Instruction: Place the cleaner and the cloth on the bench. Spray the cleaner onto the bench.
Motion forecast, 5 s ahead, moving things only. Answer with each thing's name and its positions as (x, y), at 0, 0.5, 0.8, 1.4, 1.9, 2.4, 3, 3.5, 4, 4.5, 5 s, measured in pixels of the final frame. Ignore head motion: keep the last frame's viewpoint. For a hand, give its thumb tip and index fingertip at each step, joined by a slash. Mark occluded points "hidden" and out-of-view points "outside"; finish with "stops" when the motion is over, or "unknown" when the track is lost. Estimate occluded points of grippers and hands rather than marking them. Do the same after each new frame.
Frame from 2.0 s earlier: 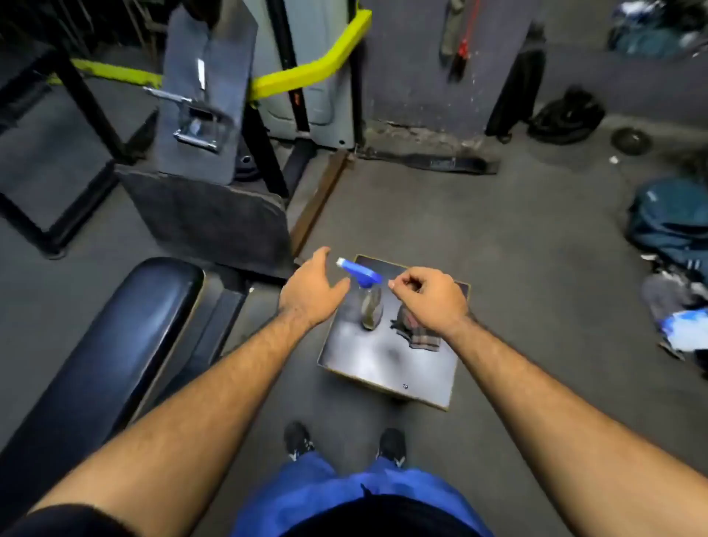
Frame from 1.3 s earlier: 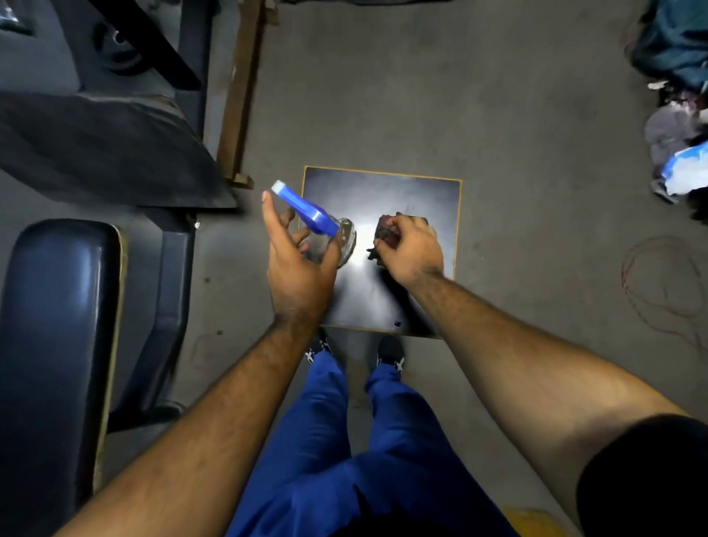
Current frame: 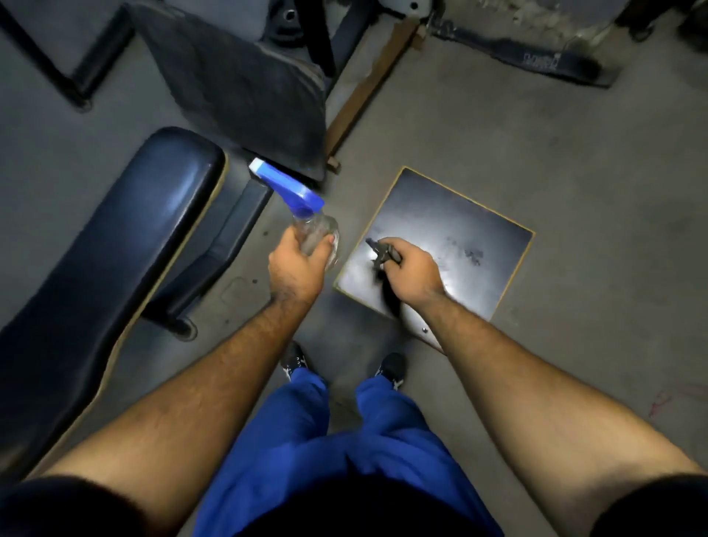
clear spray bottle with blue nozzle: (308, 219) (24, 262) outside outside outside outside outside outside outside outside outside
red and grey plaid cloth: (385, 254) (140, 245) (59, 247) (61, 248) (86, 264) (95, 258) stops
left hand: (331, 235)/(315, 234) (47, 264)/(48, 272) outside outside/(0, 280) (2, 276)/(4, 281) outside outside outside outside outside (5, 385)/outside
right hand: (392, 265)/(377, 246) (142, 254)/(127, 247) (56, 253)/(45, 249) (59, 246)/(48, 242) (73, 282)/(73, 264) (13, 280)/(9, 267) outside outside outside outside outside

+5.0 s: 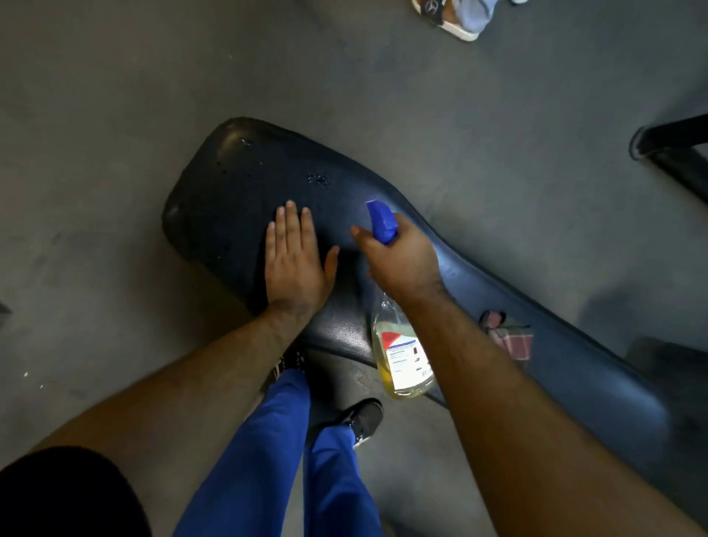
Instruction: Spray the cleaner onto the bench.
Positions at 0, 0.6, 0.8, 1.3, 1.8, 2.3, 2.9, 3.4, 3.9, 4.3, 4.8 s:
clear spray bottle with blue nozzle: (395, 316) (441, 385) (453, 414) (423, 442) (366, 421) (323, 370) (279, 281) (287, 349) (295, 375) (422, 398) (626, 450)
left hand: (330, 246)/(298, 212) (398, 301)/(379, 262) (401, 305)/(384, 266) (397, 304)/(385, 266) (321, 281)/(315, 248) (250, 239)/(233, 206) (214, 227)/(193, 194) (211, 227)/(195, 197) (229, 251)/(220, 215) (379, 370)/(390, 329) (607, 499)/(631, 480)
right hand: (348, 224)/(373, 240) (435, 299)/(447, 316) (462, 326)/(473, 352) (421, 363)/(432, 376) (354, 341)/(367, 357) (299, 292)/(308, 308) (208, 195)/(223, 209) (224, 267)/(244, 286) (239, 305)/(256, 301) (427, 376)/(427, 380) (699, 508)/(692, 463)

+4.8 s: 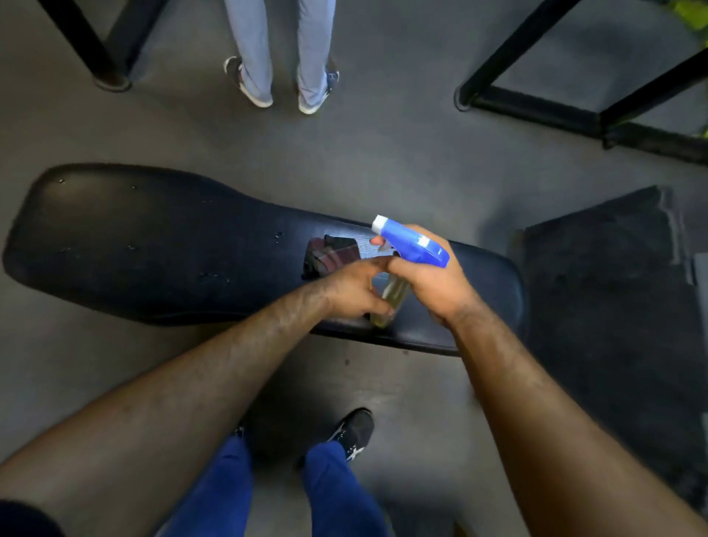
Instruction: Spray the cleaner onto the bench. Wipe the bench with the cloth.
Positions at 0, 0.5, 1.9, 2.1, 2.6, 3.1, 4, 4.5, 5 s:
clear spray bottle with blue nozzle: (398, 277) (409, 261) (483, 285) stops
red and grey plaid cloth: (331, 257) (331, 257) (337, 258) (337, 252) (314, 243) (279, 236) (275, 287) (272, 276) (214, 246)
left hand: (385, 315)/(397, 292) (441, 287)/(450, 269) (274, 262)/(266, 239) (274, 263)/(265, 240) (244, 259)/(239, 234) (242, 260)/(238, 235) (237, 259)/(238, 236) (184, 240)/(187, 217) (176, 241)/(172, 215)
right hand: (388, 267)/(380, 241) (436, 254)/(455, 241) (304, 265)/(312, 243) (309, 256)/(316, 235) (293, 244)/(305, 224) (270, 250)/(269, 229) (249, 302)/(260, 275) (254, 285)/(264, 261) (194, 264)/(202, 238)

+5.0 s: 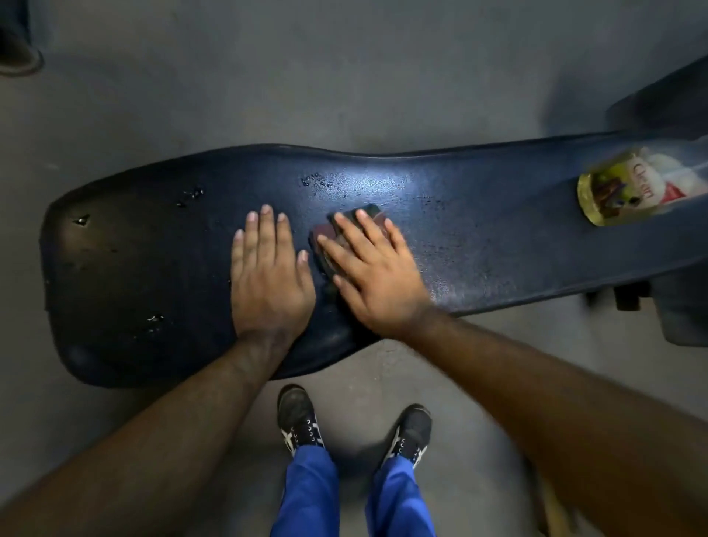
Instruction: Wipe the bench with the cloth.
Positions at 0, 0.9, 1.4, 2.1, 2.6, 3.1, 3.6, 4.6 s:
red and grey plaid cloth: (350, 240) (344, 263) (389, 258) (320, 250) (232, 206) (196, 211) (300, 262) (185, 216)
left hand: (301, 252)/(274, 216) (295, 251)/(274, 217) (282, 249)/(274, 217) (169, 270)/(148, 231) (169, 267)/(147, 230) (164, 270)/(147, 232) (153, 272)/(148, 236) (103, 310)/(73, 277)
right hand: (338, 275)/(328, 235) (332, 295)/(317, 255) (372, 278)/(377, 238) (290, 270)/(306, 230) (234, 225)/(218, 188) (189, 244)/(179, 206) (273, 282)/(298, 241) (161, 247)/(176, 200)

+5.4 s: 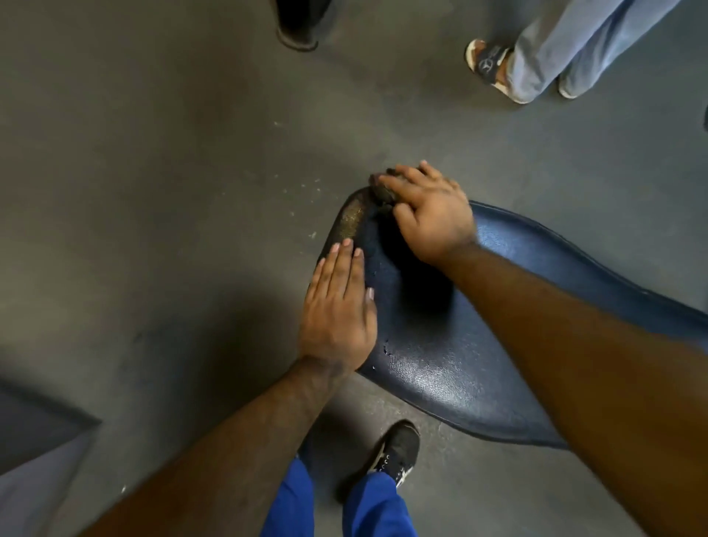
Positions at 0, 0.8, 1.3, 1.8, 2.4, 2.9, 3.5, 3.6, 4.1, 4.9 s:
red and grey plaid cloth: (393, 188) (435, 283) (398, 319) (379, 252) (354, 326) (410, 250) (431, 239) (449, 252) (438, 275) (484, 352)
left hand: (365, 288)/(352, 250) (362, 290)/(353, 253) (357, 293)/(355, 256) (292, 292)/(295, 253) (315, 304)/(305, 270) (340, 297)/(336, 268) (390, 296)/(374, 259) (390, 297)/(375, 260) (385, 297)/(375, 259) (400, 317)/(403, 277)
right hand: (399, 208)/(384, 179) (431, 312)/(423, 268) (377, 351)/(380, 304) (352, 276)/(359, 231) (328, 364)/(327, 323) (389, 266)/(392, 230) (421, 263)/(415, 227) (451, 269)/(438, 232) (422, 298)/(418, 254) (460, 369)/(475, 330)

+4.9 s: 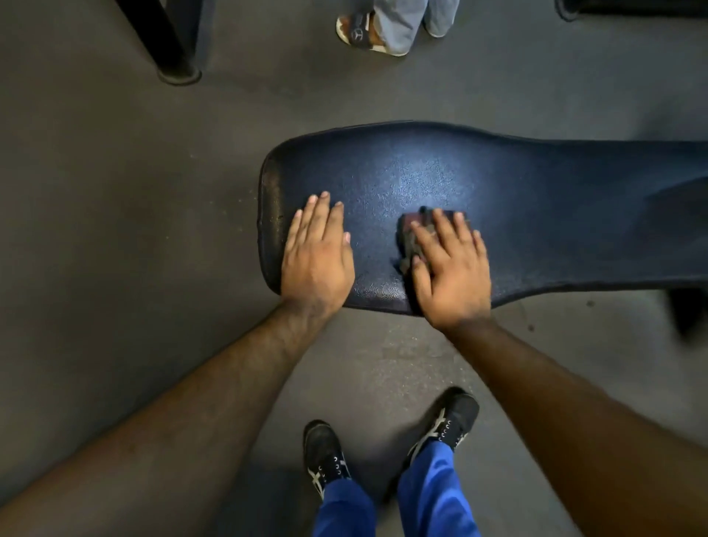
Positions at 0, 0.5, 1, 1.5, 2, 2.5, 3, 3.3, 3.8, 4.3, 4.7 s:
red and grey plaid cloth: (429, 238) (427, 230) (436, 132) (456, 151) (459, 212) (534, 230) (528, 189) (524, 163) (597, 183) (620, 224) (626, 166)
left hand: (343, 234)/(334, 203) (383, 210)/(361, 180) (385, 207)/(361, 177) (386, 205)/(361, 177) (423, 214)/(408, 187) (467, 192)/(461, 168) (497, 201)/(479, 172) (497, 201)/(478, 172) (506, 201)/(488, 176) (579, 192)/(561, 167) (577, 195)/(556, 168)
right hand: (415, 260)/(416, 225) (422, 262)/(410, 226) (418, 149)/(424, 120) (456, 167)/(447, 137) (449, 240)/(443, 202) (522, 253)/(520, 214) (532, 218)/(514, 184) (533, 187)/(512, 158) (581, 204)/(588, 175) (627, 249)/(611, 212) (617, 185)/(608, 155)

